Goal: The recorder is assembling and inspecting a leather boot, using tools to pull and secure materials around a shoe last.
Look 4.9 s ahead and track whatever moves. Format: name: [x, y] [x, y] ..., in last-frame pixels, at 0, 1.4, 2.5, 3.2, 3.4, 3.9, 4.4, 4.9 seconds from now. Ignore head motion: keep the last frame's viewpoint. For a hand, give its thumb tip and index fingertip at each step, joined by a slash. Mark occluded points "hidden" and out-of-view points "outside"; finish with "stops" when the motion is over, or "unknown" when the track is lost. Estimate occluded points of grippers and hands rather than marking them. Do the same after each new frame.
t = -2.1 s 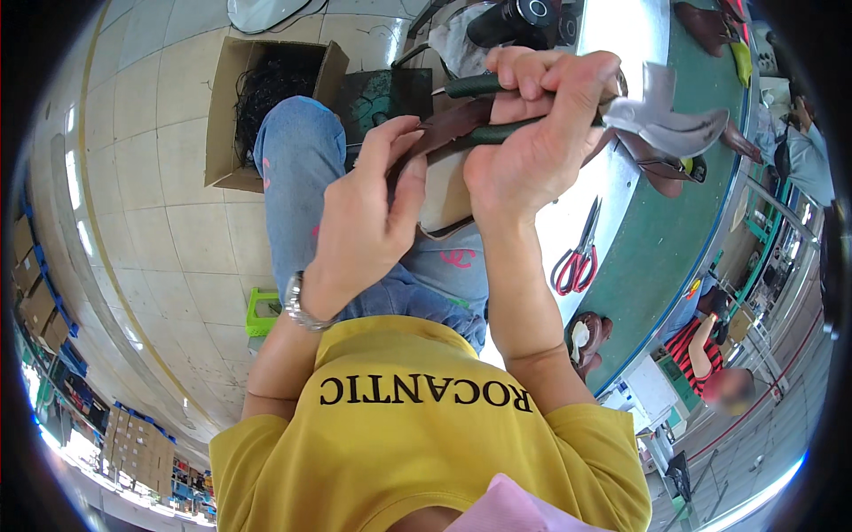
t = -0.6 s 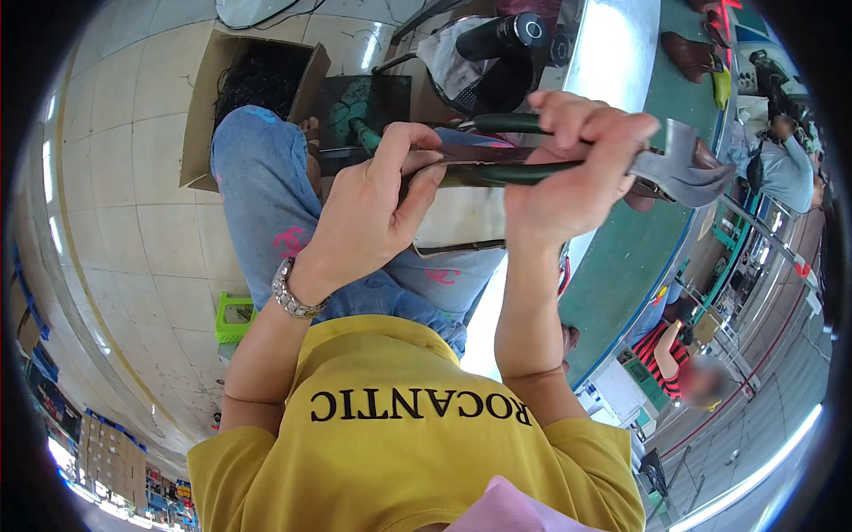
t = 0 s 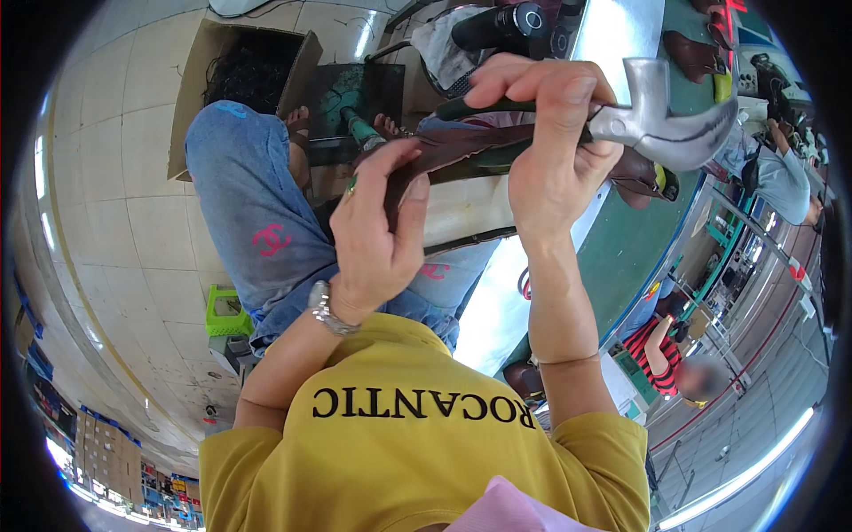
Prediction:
brown leather boot on a shoe last: [469, 189] [447, 218] [440, 238] [435, 230] [434, 228] [431, 236] stops
green-handled lasting pliers with hammer head: [599, 122] [585, 185] [567, 176] [573, 177] [575, 175] [567, 170] [587, 175] [577, 156]
left hand: [419, 181]/[409, 138] [399, 166]/[397, 131] [396, 193]/[392, 150] [391, 185]/[387, 145] [389, 184]/[383, 144] [395, 196]/[384, 148] [394, 201]/[378, 148] [392, 197]/[376, 144]
right hand: [539, 75]/[525, 82] [559, 115]/[526, 164] [521, 116]/[506, 171] [544, 117]/[518, 155] [544, 107]/[522, 145] [520, 105]/[503, 166] [532, 109]/[516, 153] [531, 97]/[512, 158]

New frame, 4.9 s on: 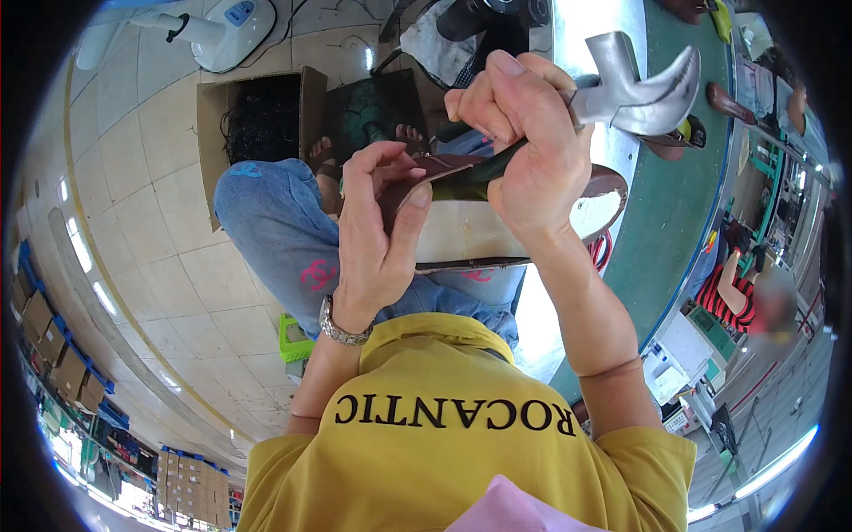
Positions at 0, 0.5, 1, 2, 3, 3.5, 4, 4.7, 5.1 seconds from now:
brown leather boot on a shoe last: [473, 222] [467, 212] [480, 215] [523, 165] [497, 161] [467, 179] [440, 207] [444, 233] [552, 167]
green-handled lasting pliers with hammer head: [576, 106] [558, 104] [535, 53] [684, 198] [643, 241] [620, 263] stops
left hand: [421, 192]/[394, 148] [426, 185]/[391, 140] [432, 192]/[401, 148] [467, 164]/[459, 134] [419, 143]/[409, 129] [427, 156]/[422, 136] [399, 162]/[414, 144] [402, 193]/[422, 155] [519, 235]/[517, 66]
right hand: [511, 63]/[515, 126] [491, 57]/[492, 112] [457, 36]/[460, 82] [656, 165]/[657, 178] [565, 174]/[600, 139] [513, 158]/[520, 143] [463, 244]/[467, 171] [466, 280]/[485, 203] [557, 255]/[597, 227]

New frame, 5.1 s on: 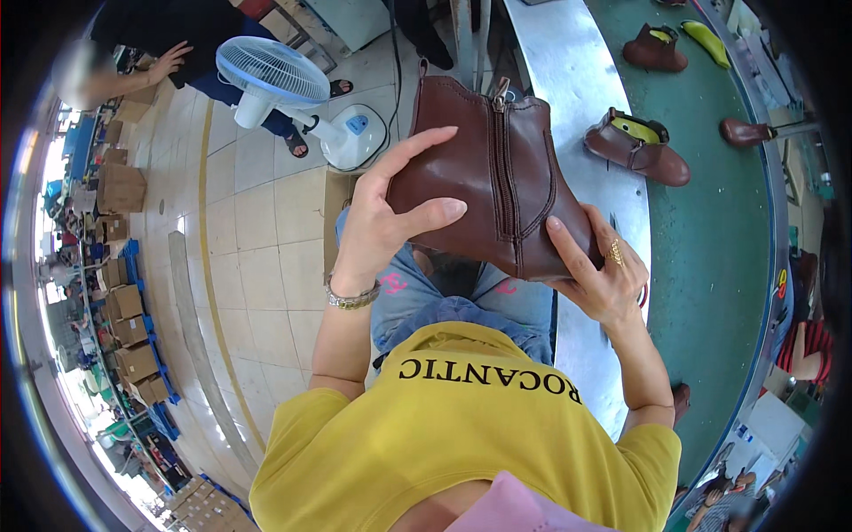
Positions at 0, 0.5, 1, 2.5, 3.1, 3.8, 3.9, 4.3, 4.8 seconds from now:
brown leather boot on a shoe last: [490, 186] [479, 185] [482, 197] [458, 290] [492, 236] [497, 196] [508, 196] [517, 192] [513, 198]
green-handled lasting pliers with hammer head: [623, 282] [623, 282] [623, 282] [623, 282] [623, 282] [612, 290] [615, 289] [616, 293] [599, 276]
left hand: [461, 215]/[448, 138] [454, 217]/[436, 159] [398, 162]/[408, 117] [425, 339]/[427, 254] [438, 197]/[427, 201] [435, 217]/[407, 203] [471, 203]/[445, 156] [529, 170]/[523, 152] [523, 171]/[511, 160]
right hand: [546, 271]/[545, 224] [559, 244]/[540, 226] [534, 281]/[547, 239] [510, 335]/[506, 297] [503, 213]/[503, 194] [621, 294]/[637, 284] [619, 293]/[634, 283] [605, 314]/[624, 294] [592, 298]/[592, 273]

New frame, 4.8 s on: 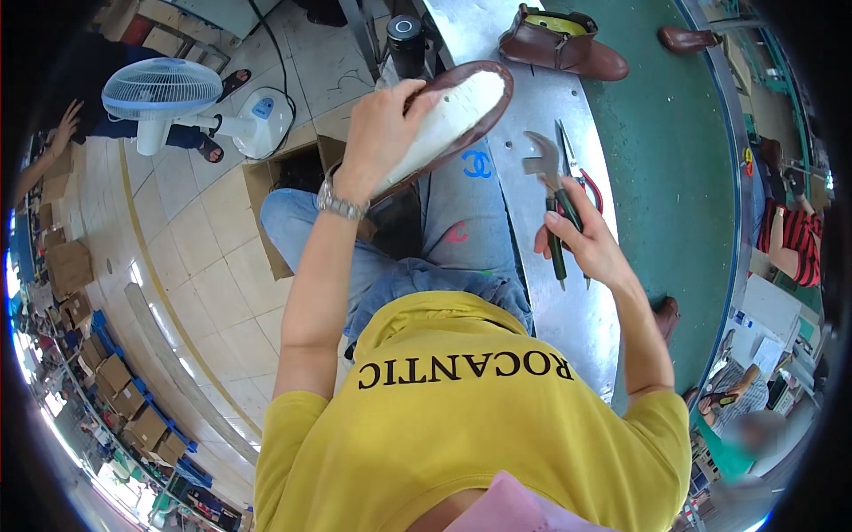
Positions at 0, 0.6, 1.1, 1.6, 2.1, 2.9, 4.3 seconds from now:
brown leather boot on a shoe last: [433, 130] [444, 143] [410, 227] [396, 240] [417, 237] [410, 230] [443, 109]
green-handled lasting pliers with hammer head: [554, 193] [496, 148] [447, 112] [320, 137] [378, 134] [384, 60] [511, 171]
left hand: [437, 98]/[421, 90] [457, 184]/[419, 103] [374, 183]/[348, 144] [339, 125]/[394, 139] [352, 161]/[370, 156] [363, 140]/[400, 153] [450, 74]/[434, 80]
right hand: [552, 218]/[545, 190] [517, 165]/[497, 118] [510, 123]/[492, 79] [381, 114]/[389, 138] [368, 151]/[375, 141] [428, 81]/[447, 79] [538, 164]/[528, 111]

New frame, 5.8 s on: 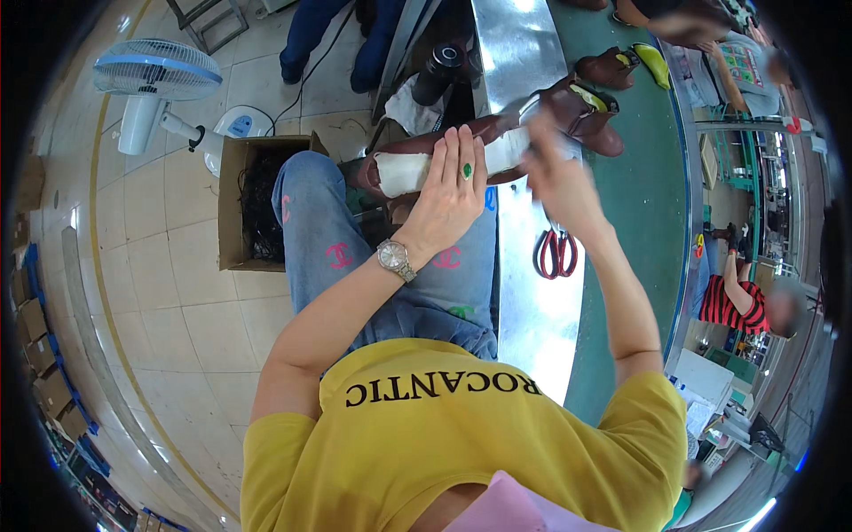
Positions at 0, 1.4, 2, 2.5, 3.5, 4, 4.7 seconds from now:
brown leather boot on a shoe last: [453, 157] [449, 159] [446, 163] [427, 205] [418, 228] [404, 240] [402, 231]
green-handled lasting pliers with hammer head: [543, 140] [507, 146] [482, 149] [510, 199] [398, 255] [354, 176] [364, 226]
left hand: [467, 182]/[471, 143] [434, 198]/[440, 153] [408, 204]/[407, 136] [410, 248]/[355, 163] [392, 198]/[404, 172] [399, 208]/[396, 171] [384, 238]/[380, 208]
right hand: [521, 163]/[530, 116] [513, 172]/[513, 106] [471, 185]/[483, 111] [519, 222]/[519, 179] [462, 273]/[413, 224] [421, 179]/[354, 139] [439, 225]/[383, 185]

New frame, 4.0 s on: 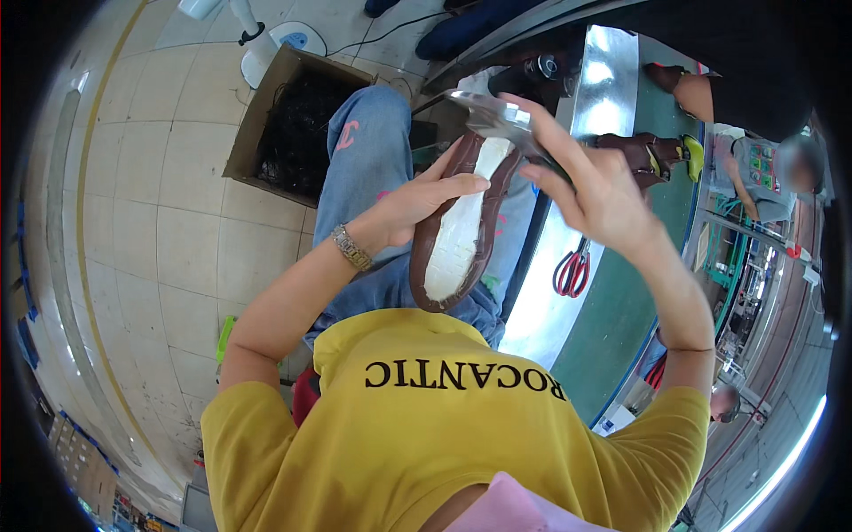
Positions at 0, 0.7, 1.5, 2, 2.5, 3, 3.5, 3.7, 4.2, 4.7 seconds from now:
brown leather boot on a shoe last: [466, 213] [465, 204] [460, 193] [477, 172] [455, 205] [451, 212] [466, 226] [429, 223] [345, 209] [347, 224]
green-handled lasting pliers with hammer head: [530, 144] [493, 188] [515, 222] [556, 254] [578, 270] [578, 270] [578, 270] [578, 270] [529, 253] [462, 266]
left hand: [485, 183]/[475, 147] [454, 204]/[445, 174] [450, 256]/[454, 200] [466, 258]/[459, 147] [431, 266]/[444, 156] [409, 270]/[427, 164] [461, 296]/[437, 183] [432, 285]/[413, 187] [292, 237]/[300, 184] [325, 254]/[317, 207]
right hand: [526, 169]/[501, 106] [514, 214]/[484, 156] [495, 238]/[481, 180] [533, 264]/[552, 239] [503, 271]/[533, 234] [445, 289]/[494, 224] [476, 259]/[494, 180] [457, 246]/[462, 182] [524, 269]/[545, 252] [482, 293]/[465, 253]

